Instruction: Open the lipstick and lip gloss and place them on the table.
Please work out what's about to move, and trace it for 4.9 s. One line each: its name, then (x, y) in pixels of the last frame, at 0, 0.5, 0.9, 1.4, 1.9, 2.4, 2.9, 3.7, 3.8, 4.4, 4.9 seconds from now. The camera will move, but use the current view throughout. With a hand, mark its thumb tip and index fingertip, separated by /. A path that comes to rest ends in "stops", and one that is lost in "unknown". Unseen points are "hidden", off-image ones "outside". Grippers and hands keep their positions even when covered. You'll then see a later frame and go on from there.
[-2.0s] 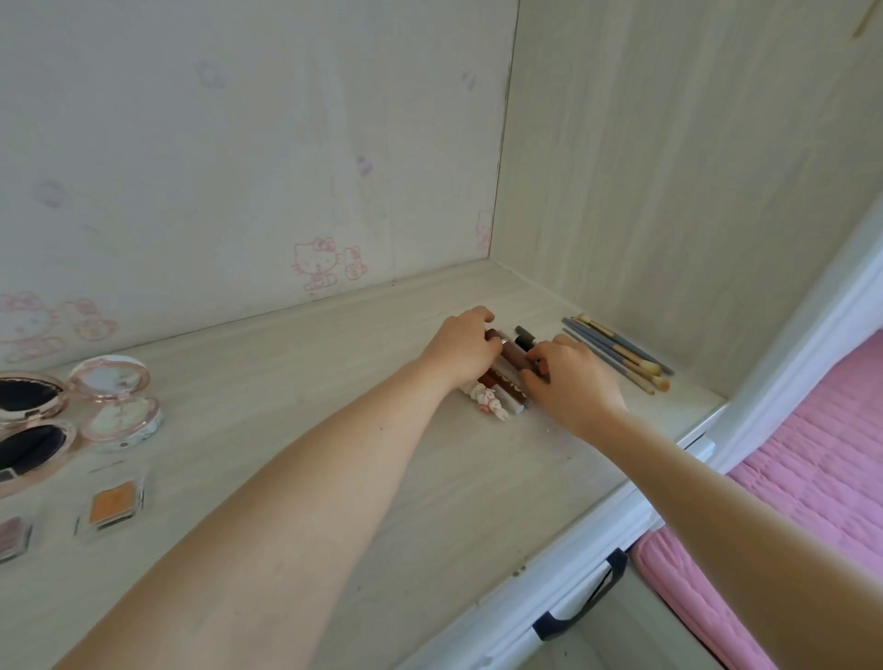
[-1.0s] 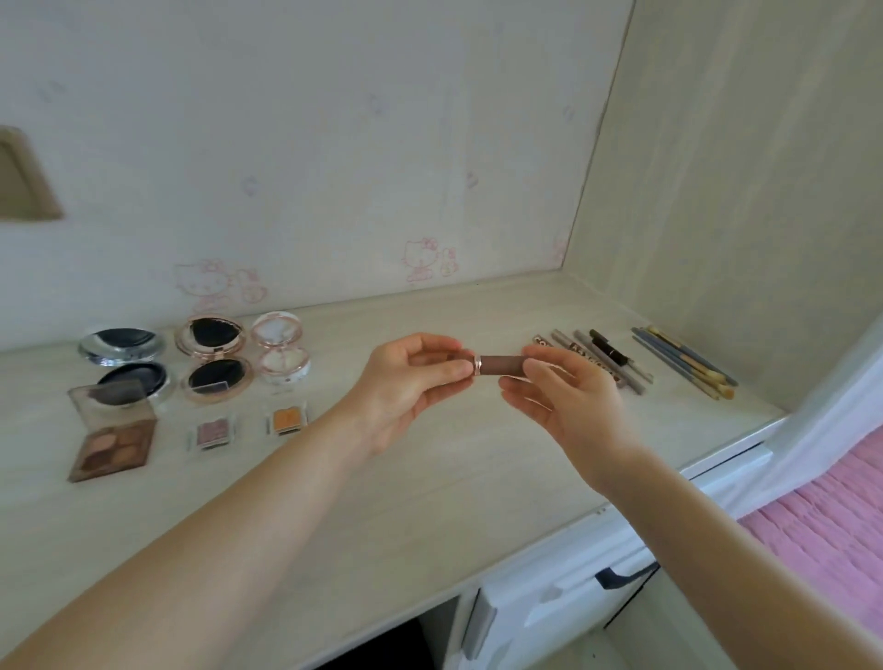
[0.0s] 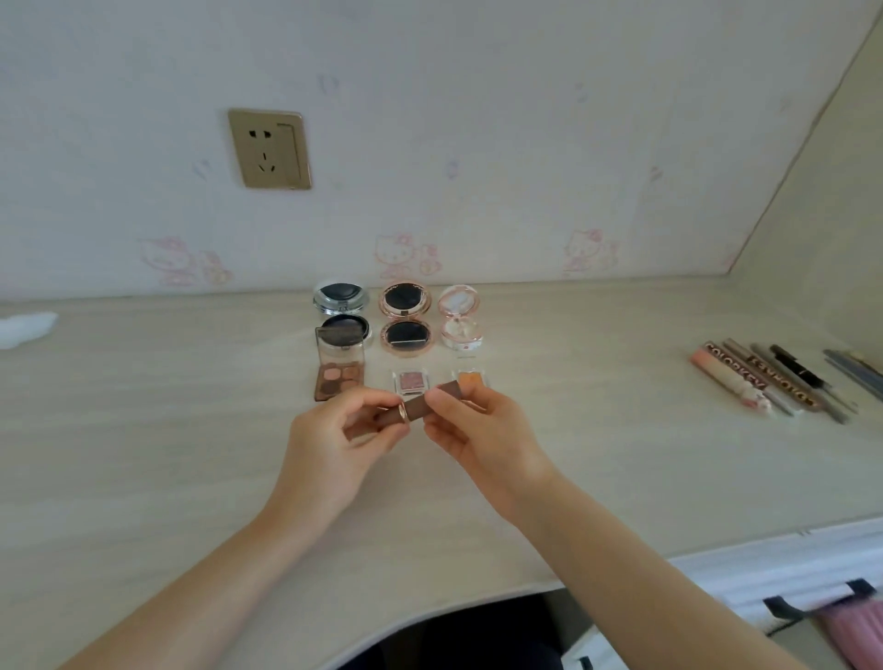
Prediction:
brown and rose-gold lipstick: (392, 416) (384, 422) (391, 423) (378, 436) (377, 423) (366, 446) (366, 432) (366, 409) (365, 402) (316, 410) (318, 406)
brown lipstick cap: (432, 401) (421, 404) (428, 404) (412, 428) (401, 422) (398, 425) (408, 413) (451, 396) (441, 398) (355, 415) (349, 411)
left hand: (404, 433)/(401, 404) (391, 424)/(397, 414) (399, 428)/(403, 414) (390, 449)/(388, 429) (387, 436)/(381, 424) (409, 437)/(382, 444) (404, 438)/(377, 434) (372, 419)/(369, 424) (374, 414)/(373, 414) (312, 422)/(323, 407) (322, 428)/(320, 409)
right hand: (428, 396)/(429, 396) (424, 408)/(416, 387) (414, 408)/(413, 419) (419, 406)/(419, 400) (418, 408)/(411, 420) (422, 408)/(408, 415) (407, 417)/(400, 412) (449, 390)/(443, 390) (437, 395)/(434, 394) (348, 421)/(349, 401) (346, 430)/(353, 414)

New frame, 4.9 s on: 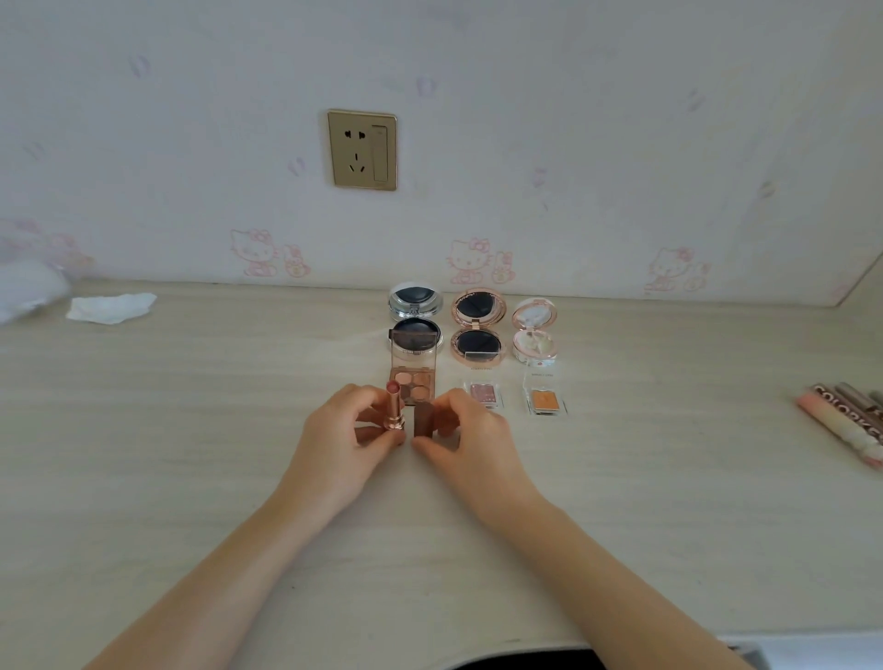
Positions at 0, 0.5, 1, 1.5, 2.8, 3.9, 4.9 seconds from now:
black lipstick: hidden hidden hidden hidden outside outside (584, 456)
black lipstick cap: outside outside outside outside outside (760, 403) (506, 441)
left hand: (395, 434)/(397, 416) (392, 431)/(397, 399) (377, 437)/(375, 387) (609, 491)/(622, 461) outside (758, 408)/(763, 406) (520, 450)/(524, 439)
right hand: (418, 438)/(427, 423) (420, 430)/(426, 412) (467, 458)/(461, 418) (693, 504)/(682, 465) outside (807, 418)/(813, 404) (546, 442)/(541, 435)

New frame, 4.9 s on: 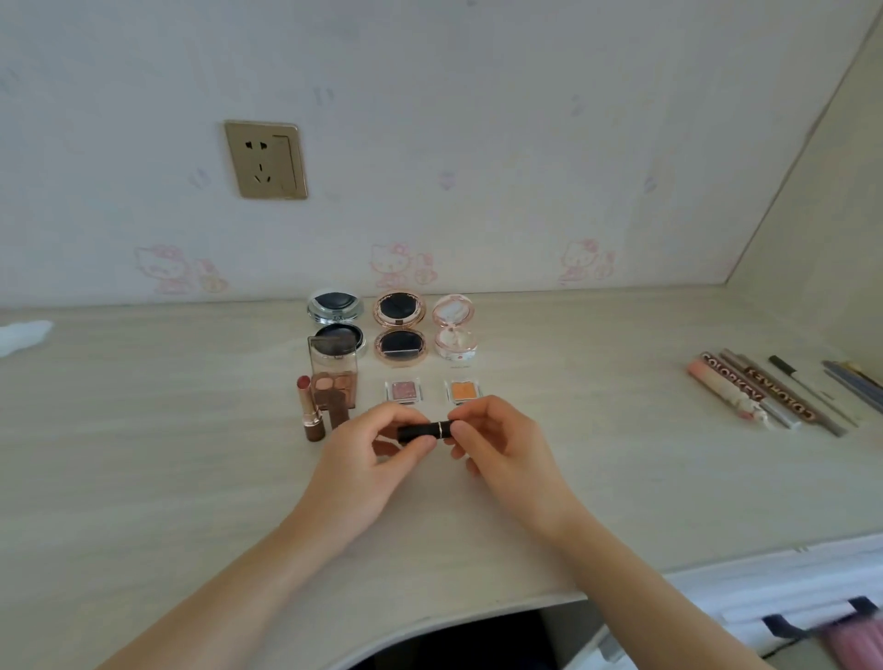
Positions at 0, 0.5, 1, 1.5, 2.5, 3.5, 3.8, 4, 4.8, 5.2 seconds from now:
black lipstick: (446, 430) (422, 447) (400, 459) (413, 457) (402, 428) (397, 451) (395, 457) (396, 461) (395, 412) (396, 413)
black lipstick cap: (418, 432) (406, 418) (427, 446) (432, 445) (461, 422) (430, 461) (429, 458) (431, 458) (418, 414) (418, 414)
left hand: (430, 439)/(432, 428) (422, 433)/(425, 425) (431, 459)/(427, 446) (436, 460)/(421, 454) (411, 432)/(415, 438) (420, 463)/(400, 454) (422, 477)/(400, 452) (402, 483)/(396, 442) (394, 424)/(393, 412) (395, 424)/(392, 396)
right hand: (455, 429)/(449, 422) (436, 445)/(430, 439) (440, 442)/(434, 434) (439, 447)/(428, 436) (473, 425)/(465, 409) (432, 470)/(425, 455) (434, 474)/(423, 455) (433, 474)/(425, 442) (423, 423)/(417, 408) (428, 422)/(419, 403)

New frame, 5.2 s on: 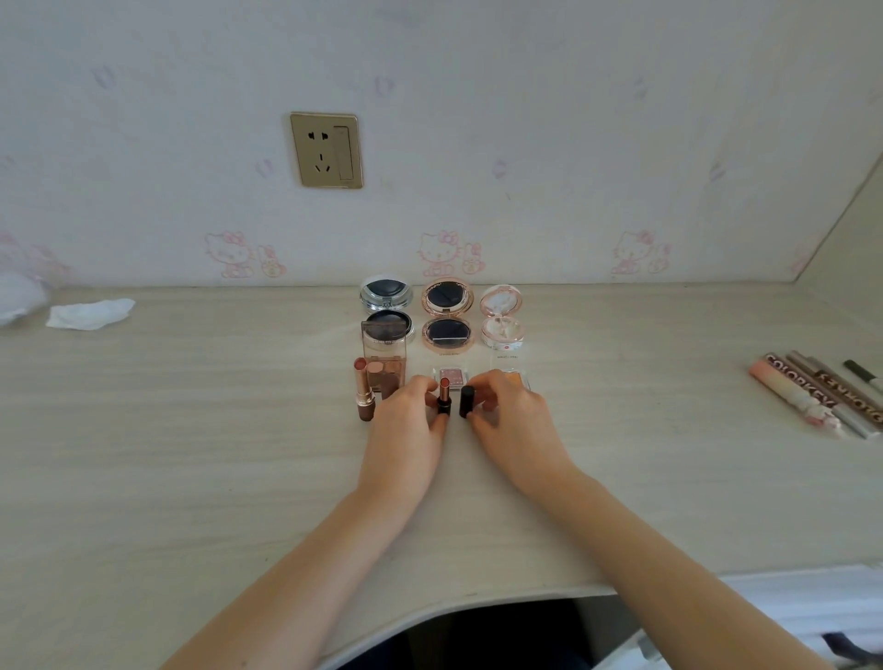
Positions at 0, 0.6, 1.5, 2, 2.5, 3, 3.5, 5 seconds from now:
pink lip gloss with bunny cap: (795, 395) (795, 395) (795, 395) (792, 398) (741, 383) (598, 407) (489, 447) (461, 446)
left hand: (444, 409)/(440, 382) (513, 466)/(524, 430) (793, 397)/(795, 392) (781, 381)/(798, 376) (731, 382)/(736, 372) (594, 421)/(601, 400) (476, 454)/(477, 443) (449, 461)/(449, 429)
right hand: (476, 409)/(467, 390) (566, 448)/(554, 409) (862, 432)/(860, 406) (822, 408)/(827, 407) (779, 390)/(770, 385) (640, 411)/(623, 391) (498, 453)/(501, 435) (468, 467)/(476, 418)

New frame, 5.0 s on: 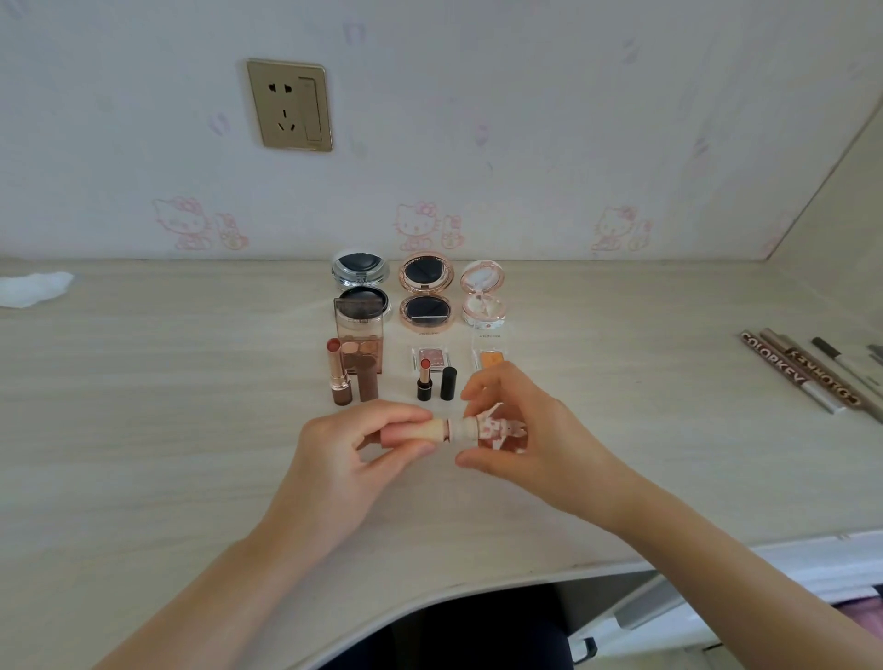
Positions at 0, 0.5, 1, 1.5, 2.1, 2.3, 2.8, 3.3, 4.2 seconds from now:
pink lip gloss with bunny cap: (444, 431) (439, 424) (436, 420) (440, 409) (467, 401) (494, 400) (560, 386) (556, 353) (541, 339)
left hand: (433, 448)/(432, 415) (426, 438)/(427, 409) (421, 425)/(424, 413) (420, 422)/(422, 419) (452, 463)/(454, 409) (476, 465)/(493, 417) (562, 442)/(569, 433) (566, 386)/(580, 382) (537, 412)/(560, 395)
right hand: (452, 454)/(461, 402) (461, 438)/(456, 388) (462, 436)/(457, 409) (474, 390)/(468, 359) (499, 358)/(484, 332) (516, 353)/(502, 334) (560, 334)/(549, 329) (541, 311)/(543, 313) (521, 309)/(526, 314)

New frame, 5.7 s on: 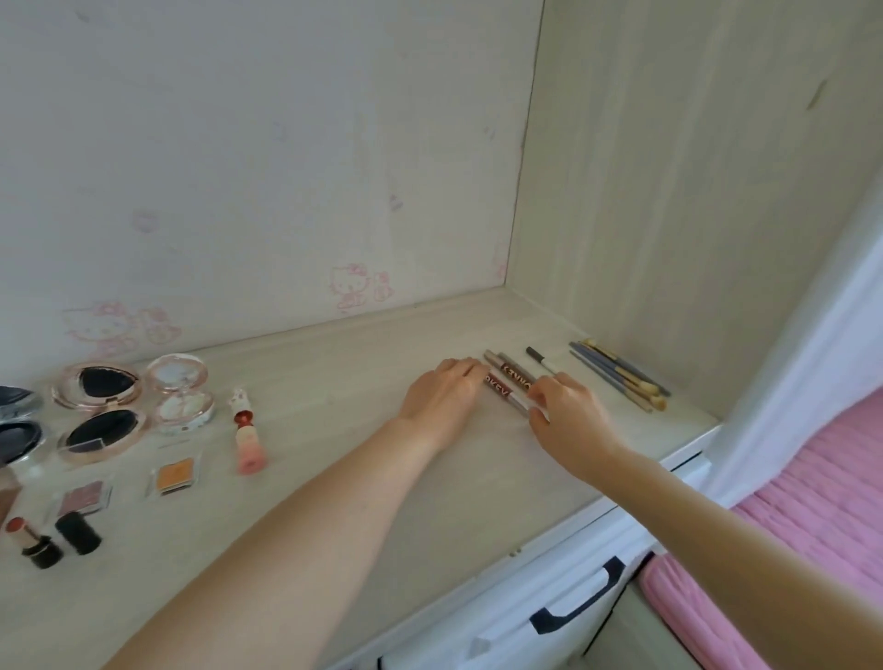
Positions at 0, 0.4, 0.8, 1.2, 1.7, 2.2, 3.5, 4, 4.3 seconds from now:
red Colorkey lip gloss with silver cap: (506, 392) (502, 390) (485, 401) (433, 419) (241, 493) (48, 601) outside outside outside
left hand: (463, 384)/(487, 360) (465, 378)/(489, 360) (459, 384)/(470, 382) (409, 425)/(416, 419) (239, 508)/(233, 496) (11, 618)/(41, 607) outside outside/(6, 607) outside/(7, 607)
right hand: (536, 403)/(531, 392) (519, 398)/(521, 395) (515, 401)/(513, 398) (473, 401)/(465, 399) (291, 459)/(285, 478) (107, 571)/(79, 591) (53, 587)/(22, 609) (75, 567)/(43, 614) (48, 604)/(31, 580)

